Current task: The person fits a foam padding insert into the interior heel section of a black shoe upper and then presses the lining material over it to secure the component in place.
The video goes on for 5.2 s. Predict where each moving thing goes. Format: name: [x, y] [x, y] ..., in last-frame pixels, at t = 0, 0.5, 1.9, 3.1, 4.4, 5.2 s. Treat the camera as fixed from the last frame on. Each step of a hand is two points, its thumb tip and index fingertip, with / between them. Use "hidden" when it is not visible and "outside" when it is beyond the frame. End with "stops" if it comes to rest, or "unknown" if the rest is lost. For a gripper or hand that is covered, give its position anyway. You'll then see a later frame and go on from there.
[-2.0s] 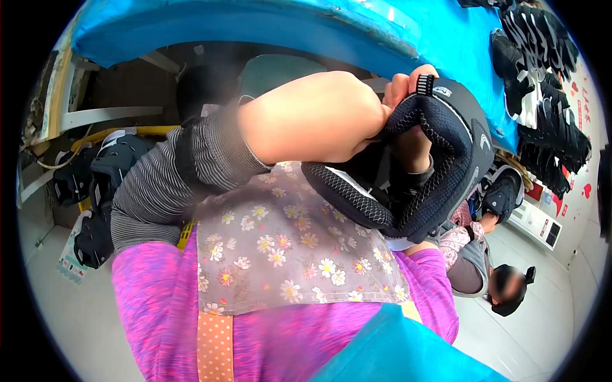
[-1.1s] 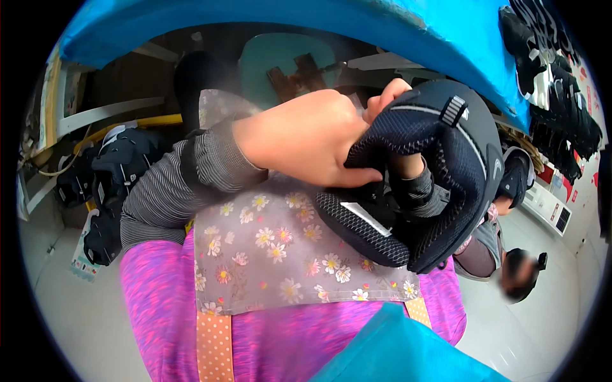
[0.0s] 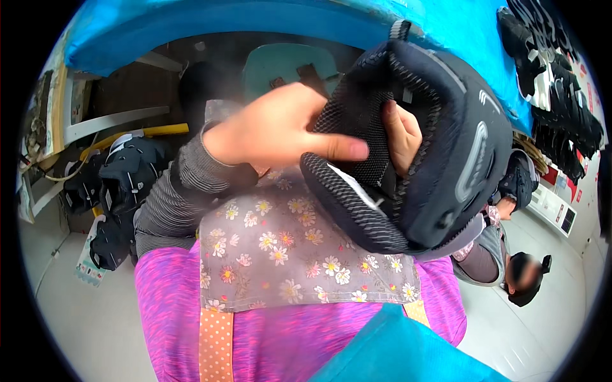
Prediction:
black shoe upper with padded mesh collar: [416, 148] [409, 169] [399, 132] [402, 149] [414, 177] [406, 151]
left hand: [372, 139]/[364, 126] [360, 128]/[343, 109] [347, 153]/[334, 94] [377, 142]/[356, 143] [351, 140]/[336, 122] [355, 159]/[321, 137]
right hand: [372, 123]/[359, 100] [405, 111]/[404, 75] [371, 91]/[344, 86] [353, 108]/[346, 110] [419, 96]/[410, 75] [374, 99]/[356, 79]

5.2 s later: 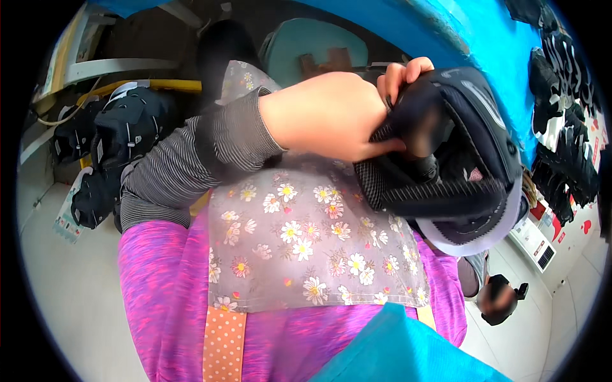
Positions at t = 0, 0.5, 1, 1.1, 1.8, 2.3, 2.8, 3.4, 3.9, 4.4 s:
black shoe upper with padded mesh collar: [445, 158] [444, 152] [444, 185] [453, 153] [455, 118] [449, 127] [299, 18] [184, 19] [261, 126] [290, 142]
left hand: [394, 153]/[362, 123] [398, 126]/[369, 104] [388, 118]/[379, 102] [376, 124]/[372, 112] [381, 97]/[370, 86] [384, 77]/[389, 71] [347, 7]/outside outside [341, 14]/[344, 2] [322, 82]/[334, 31]
right hand: [429, 101]/[410, 76] [398, 70]/[390, 81] [440, 109]/[438, 78] [422, 103]/[417, 73] [405, 95]/[393, 74] [407, 84]/[397, 70] [413, 28]/[396, 34] [359, 61]/[373, 30] [421, 23]/[425, 18] [419, 14]/[430, 20]

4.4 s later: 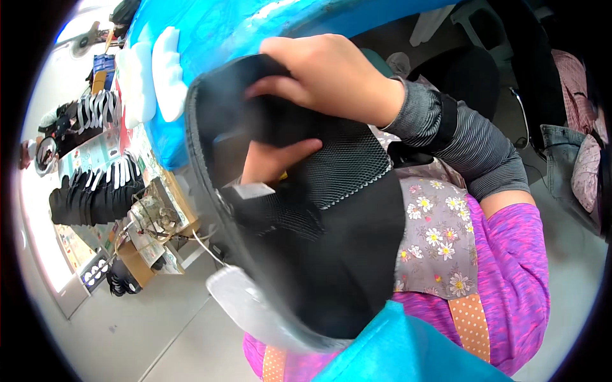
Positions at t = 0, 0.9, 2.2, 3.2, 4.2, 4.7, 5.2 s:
black shoe upper with padded mesh collar: [296, 201] [361, 105] [357, 68] [292, 26] [241, 111] [192, 297] [218, 246]
left hand: [309, 143]/[291, 106] [327, 136]/[310, 100] [334, 149]/[224, 65] [280, 106]/[262, 87] [266, 183]/[228, 172] [199, 290]/[204, 298] [215, 246]/[216, 255]
right hand: [256, 92]/[276, 65] [290, 81]/[297, 81] [335, 108]/[330, 125] [315, 67]/[296, 46] [283, 129]/[272, 116] [287, 106]/[285, 109] [303, 98]/[303, 100]

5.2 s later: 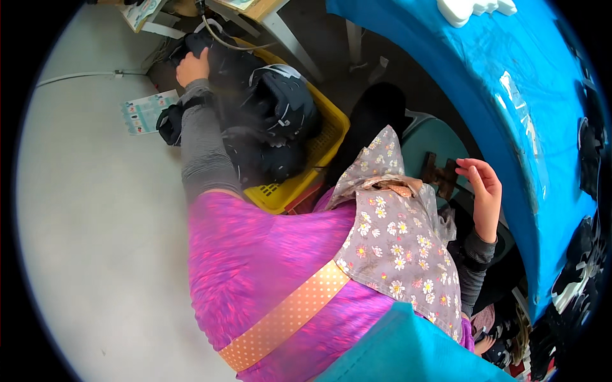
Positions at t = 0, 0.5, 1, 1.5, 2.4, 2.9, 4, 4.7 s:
white foam padding insert: [475, 7] [475, 7] [475, 7] [475, 7] outside [514, 99] [541, 193] [507, 134]
white foam padding insert: [475, 13] [475, 13] [475, 13] [475, 13] outside [521, 98] outside outside
left hand: [206, 49]/[191, 54] [218, 52]/[200, 55] [206, 21]/[198, 21] [481, 263]/[516, 226] [427, 9]/outside [486, 136]/[512, 122] outside [523, 96]/[523, 56]
right hand: [472, 166]/[465, 161] [471, 167]/[464, 162] [540, 183]/[531, 169] [573, 191]/[568, 178] [508, 155]/[532, 151] [486, 148]/[525, 131] [534, 263]/[543, 259] [496, 224]/[516, 213]

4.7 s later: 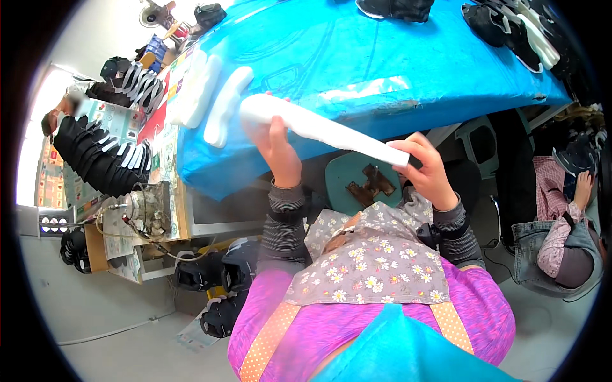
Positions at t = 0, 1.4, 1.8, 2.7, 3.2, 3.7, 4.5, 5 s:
white foam padding insert: [323, 129] [370, 158] [402, 60] [403, 19] [357, 62] [355, 136] [391, 43] [420, 27]
black shoe upper with lining turned out: [396, 9] [396, 9] [396, 9] [387, 1] [337, 38] [339, 69] [337, 66] [298, 113]
black shoe upper with grey edge: outside outside outside outside outside [348, 4] stops
black shoe upper with grey edge: outside outside outside outside [400, 6] [403, 39] [400, 20] [407, 14]
left hand: [277, 118]/[255, 99] [368, 169]/[370, 143] [285, 100]/[276, 93] [291, 99]/[283, 99] [287, 101]/[279, 101] [336, 98]/[307, 78] [316, 82]/[306, 58] [250, 100]/[252, 92]
right hand: [400, 165]/[393, 141] [378, 151]/[366, 124] [407, 37]/[396, 30] [403, 0]/[409, 3] [362, 34]/[357, 41] [362, 112]/[362, 71] [400, 45]/[392, 40] [429, 28]/[424, 28]

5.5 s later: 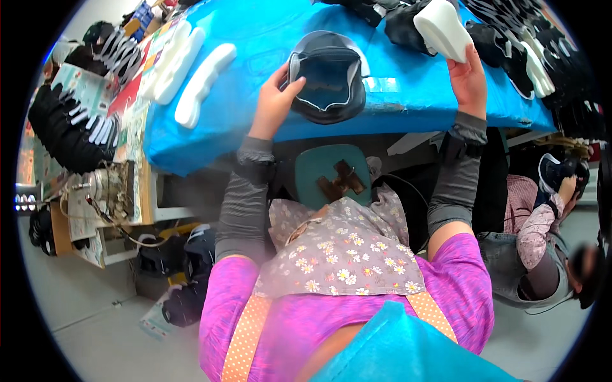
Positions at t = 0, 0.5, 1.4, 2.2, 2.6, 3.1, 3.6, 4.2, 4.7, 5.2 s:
white foam padding insert: [443, 30] [337, 69] [257, 89] [321, 91] [320, 89] [317, 95] [315, 95] [312, 94] [305, 92] [298, 96]
black shoe upper with lining turned out: [327, 80] [327, 106] [320, 115] [313, 103] [313, 108] [313, 109] [313, 110] [313, 111] [312, 112] [317, 108]
left hand: [303, 81]/[293, 64] [275, 84]/[269, 78] [294, 114]/[265, 89] [291, 116]/[281, 106] stops
right hand: [474, 47]/[462, 37] [380, 63]/[369, 38] [280, 70]/[271, 50] [348, 89]/[342, 66] [345, 91]/[340, 70] [343, 98]/[339, 78] [340, 98]/[337, 78] [335, 97]/[332, 76] [329, 90]/[324, 73] [313, 97]/[301, 83]

